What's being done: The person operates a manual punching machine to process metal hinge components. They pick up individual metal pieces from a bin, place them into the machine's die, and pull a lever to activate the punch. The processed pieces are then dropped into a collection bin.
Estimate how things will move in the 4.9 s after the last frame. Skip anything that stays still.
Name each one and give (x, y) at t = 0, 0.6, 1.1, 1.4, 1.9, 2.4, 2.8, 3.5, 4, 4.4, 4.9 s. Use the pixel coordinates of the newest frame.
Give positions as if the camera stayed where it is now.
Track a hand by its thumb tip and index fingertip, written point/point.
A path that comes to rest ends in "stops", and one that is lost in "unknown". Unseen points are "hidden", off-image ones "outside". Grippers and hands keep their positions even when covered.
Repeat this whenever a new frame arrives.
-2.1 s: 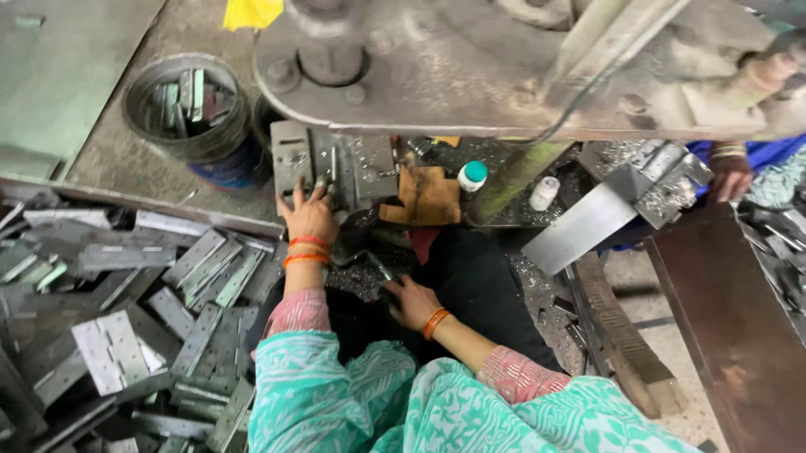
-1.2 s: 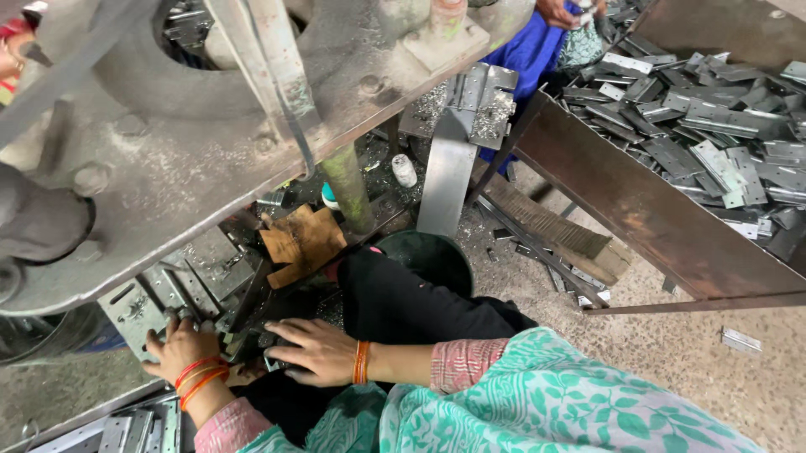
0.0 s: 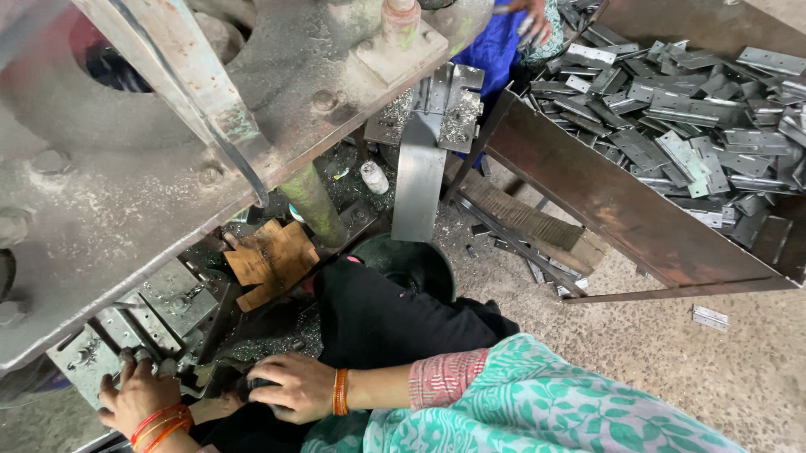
bent metal lever with black grip: (249, 384) (247, 373) (246, 373) (253, 362) (251, 364) (255, 379) (255, 379) (255, 379) (255, 379) (255, 379) (206, 376)
steel hinge: (136, 332) (140, 320) (138, 319) (145, 320) (141, 320) (132, 323) (128, 325) (115, 324) (129, 325) (143, 314) (119, 326)
left hand: (169, 362)/(152, 357) (166, 355)/(154, 344) (169, 356)/(160, 344) (175, 358)/(166, 345) (176, 357)/(163, 345) (165, 355)/(155, 348) (158, 364)/(145, 350) (152, 351)/(134, 345) (168, 349)/(148, 342) (180, 349)/(169, 336) (171, 346)/(162, 334)
right hand: (272, 409)/(254, 399) (274, 403)/(245, 373) (280, 402)/(247, 372) (286, 396)/(253, 367) (288, 400)/(254, 370) (339, 377)/(308, 363) (373, 311)/(373, 247) (617, 321)/(599, 246) (509, 258)/(600, 235) (370, 322)/(353, 297) (251, 412)/(222, 386)

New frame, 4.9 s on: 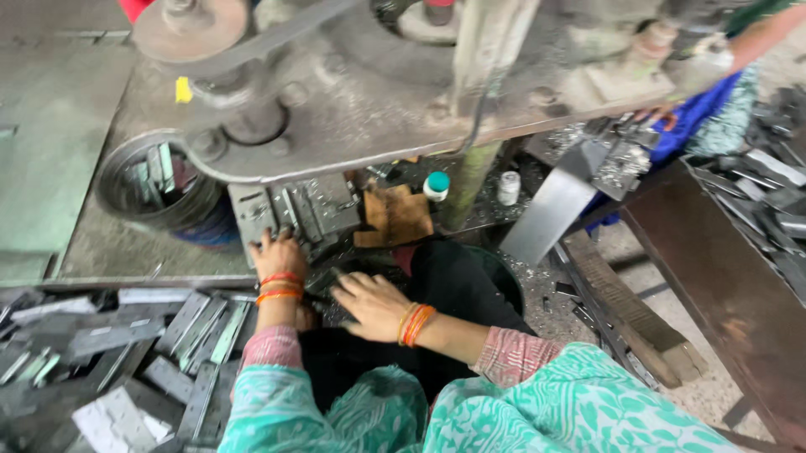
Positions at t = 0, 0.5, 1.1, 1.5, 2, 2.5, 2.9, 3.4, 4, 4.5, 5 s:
bent metal lever with black grip: (335, 279) (345, 284) (346, 291) (361, 303) (356, 303) (342, 313) (334, 322) (330, 321) (331, 308) (340, 310) (336, 304)
steel hinge: (290, 211) (279, 208) (279, 210) (269, 201) (265, 202) (238, 229) (236, 237) (236, 237) (236, 237) hidden hidden
steel hinge: (183, 321) (183, 321) (183, 321) (183, 321) (183, 321) (183, 321) (198, 427) (211, 389) (284, 227) (281, 209) (282, 214)
left hand: (298, 249)/(294, 237) (293, 236)/(293, 230) (294, 230)/(297, 223) (294, 227)/(294, 221) (294, 221)/(290, 219) (276, 244)/(262, 236) (230, 401)/(215, 392) (212, 405)/(188, 402) (303, 280)/(292, 258) (290, 265)/(290, 240) (286, 249)/(284, 243)
right hand: (352, 327)/(340, 295) (356, 315)/(359, 273) (362, 320)/(360, 284) (375, 337)/(365, 290) (371, 334)/(360, 290) (353, 330)/(343, 297) (339, 336)/(335, 311) (337, 336)/(331, 309) (340, 326)/(332, 300) (355, 335)/(342, 295) (350, 325)/(341, 288)

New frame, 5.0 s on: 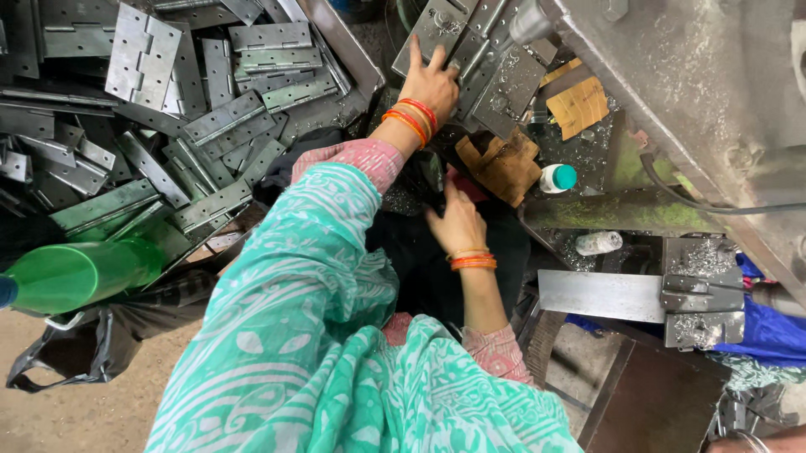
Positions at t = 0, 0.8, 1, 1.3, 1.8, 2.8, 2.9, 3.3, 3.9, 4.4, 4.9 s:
bent metal lever with black grip: (436, 186) (436, 184) (423, 208) (433, 198) (425, 207) (439, 186) (439, 186) (439, 188) (441, 190) (451, 218) (451, 218)
steel hinge: (471, 63) (487, 35) (487, 31) (485, 40) (489, 39) (468, 69) (468, 69) (468, 71) (468, 106) (506, 111) (463, 85)
left hand: (449, 98)/(449, 89) (467, 70)/(465, 66) (465, 73)/(464, 69) (465, 85)/(461, 75) (472, 63)/(470, 58) (447, 109)/(443, 96) (447, 112)/(443, 101) (447, 117)/(442, 106) (448, 134)/(446, 124) (484, 94)/(488, 79) (436, 110)/(443, 89)
right hand: (426, 212)/(449, 179) (430, 207)/(447, 175) (410, 226)/(434, 189) (422, 217)/(447, 183) (411, 232)/(436, 195) (431, 209)/(454, 173) (430, 210)/(455, 173) (432, 211)/(455, 173) (432, 204)/(454, 177) (513, 137)/(528, 125) (447, 150)/(457, 104)

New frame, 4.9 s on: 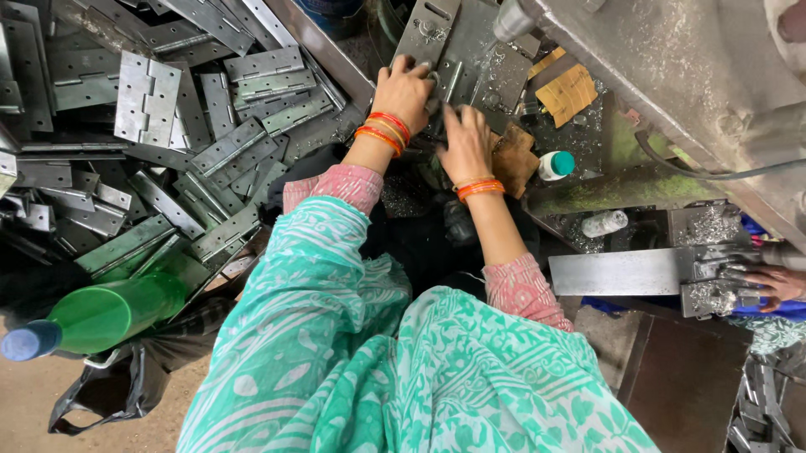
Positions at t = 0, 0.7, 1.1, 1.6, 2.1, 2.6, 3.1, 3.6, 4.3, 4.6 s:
bent metal lever with black grip: (453, 214) (433, 205) (440, 180) (433, 198) (424, 209) (436, 183) (421, 210) (424, 202) (427, 200) (430, 193)
steel hinge: (452, 83) (467, 63) (466, 56) (469, 41) (475, 38) (473, 32) (471, 23) (469, 34) stops
steel hinge: (233, 151) (233, 151) (233, 151) (233, 151) (233, 151) (233, 151) (233, 151) (233, 151) (242, 157) (306, 93)
left hand: (428, 110)/(432, 88) (437, 105)/(444, 94) (444, 96)/(441, 91) (447, 86)/(444, 81) (454, 77)/(452, 74) (459, 77)/(447, 74) (455, 72)/(445, 60) (301, 152)/(294, 134) (242, 175)/(224, 152) (305, 102)/(281, 70)
right hand: (441, 147)/(448, 102) (423, 229)/(443, 188) (435, 208)/(451, 170) (421, 228)/(441, 183) (417, 229)/(434, 188) (434, 209)/(445, 173) (414, 233)/(429, 192) (426, 215)/(435, 191) (426, 216)/(435, 191) (428, 211)/(437, 184)

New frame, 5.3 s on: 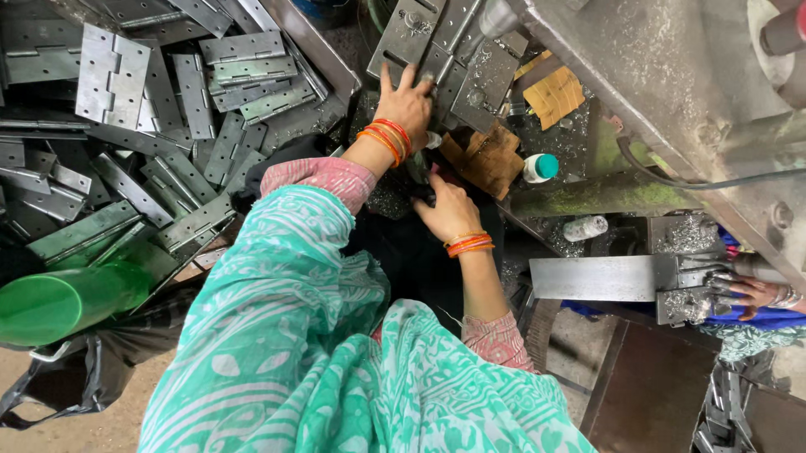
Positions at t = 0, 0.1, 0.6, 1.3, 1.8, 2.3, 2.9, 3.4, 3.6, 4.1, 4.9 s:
bent metal lever with black grip: (422, 180) (421, 179) (414, 204) (412, 189) (413, 183) (403, 206) (397, 219) (410, 192) (412, 187) (415, 190) (434, 200)
steel hinge: (440, 81) (439, 80) (451, 63) (443, 53) (447, 42) (449, 41) (453, 41) (450, 43) (449, 37) (447, 46) (452, 94)
left hand: (423, 138)/(423, 103) (420, 129)/(425, 100) (427, 106)/(426, 94) (424, 88)/(423, 82) (427, 79)/(426, 74) (434, 81)/(429, 75) (436, 79)/(429, 76) (428, 91)/(427, 82) (424, 101)/(419, 95) (424, 107)/(419, 90) (425, 104)/(425, 85)
right hand: (415, 203)/(428, 175) (415, 204)/(428, 175) (404, 233)/(410, 204) (410, 215)/(418, 188) (410, 211)/(419, 185) (395, 231)/(400, 206) (391, 238)/(395, 214) (408, 221)/(414, 194) (410, 216)/(418, 188) (409, 218)/(420, 188) (440, 176)/(461, 147)

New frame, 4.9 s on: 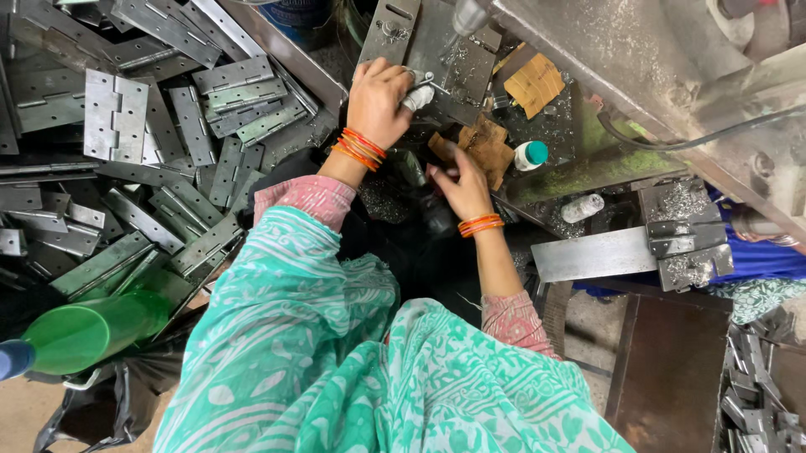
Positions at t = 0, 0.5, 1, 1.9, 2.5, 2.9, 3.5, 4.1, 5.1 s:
bent metal lever with black grip: (427, 196) (427, 196) (427, 196) (448, 179) (423, 197) (422, 201) (432, 180) (427, 189) (428, 200)
steel hinge: (435, 91) (445, 92) (425, 75) (456, 69) (435, 61) (440, 56) (443, 58) (440, 51) (452, 40)
left hand: (409, 104)/(407, 85) (390, 79)/(385, 47) (408, 129)/(410, 99) (428, 107)/(427, 93) (419, 94)/(417, 85) (421, 96)/(417, 88) (434, 83)/(425, 74) (428, 83)/(425, 74) (439, 89)/(432, 81)
right hand: (433, 172)/(450, 141) (461, 126)/(468, 115) (427, 166)/(432, 141) (435, 216)/(444, 191) (418, 231)/(423, 202) (416, 237)/(423, 208) (422, 220)/(429, 197) (421, 227)/(430, 197) (419, 233)/(427, 202)

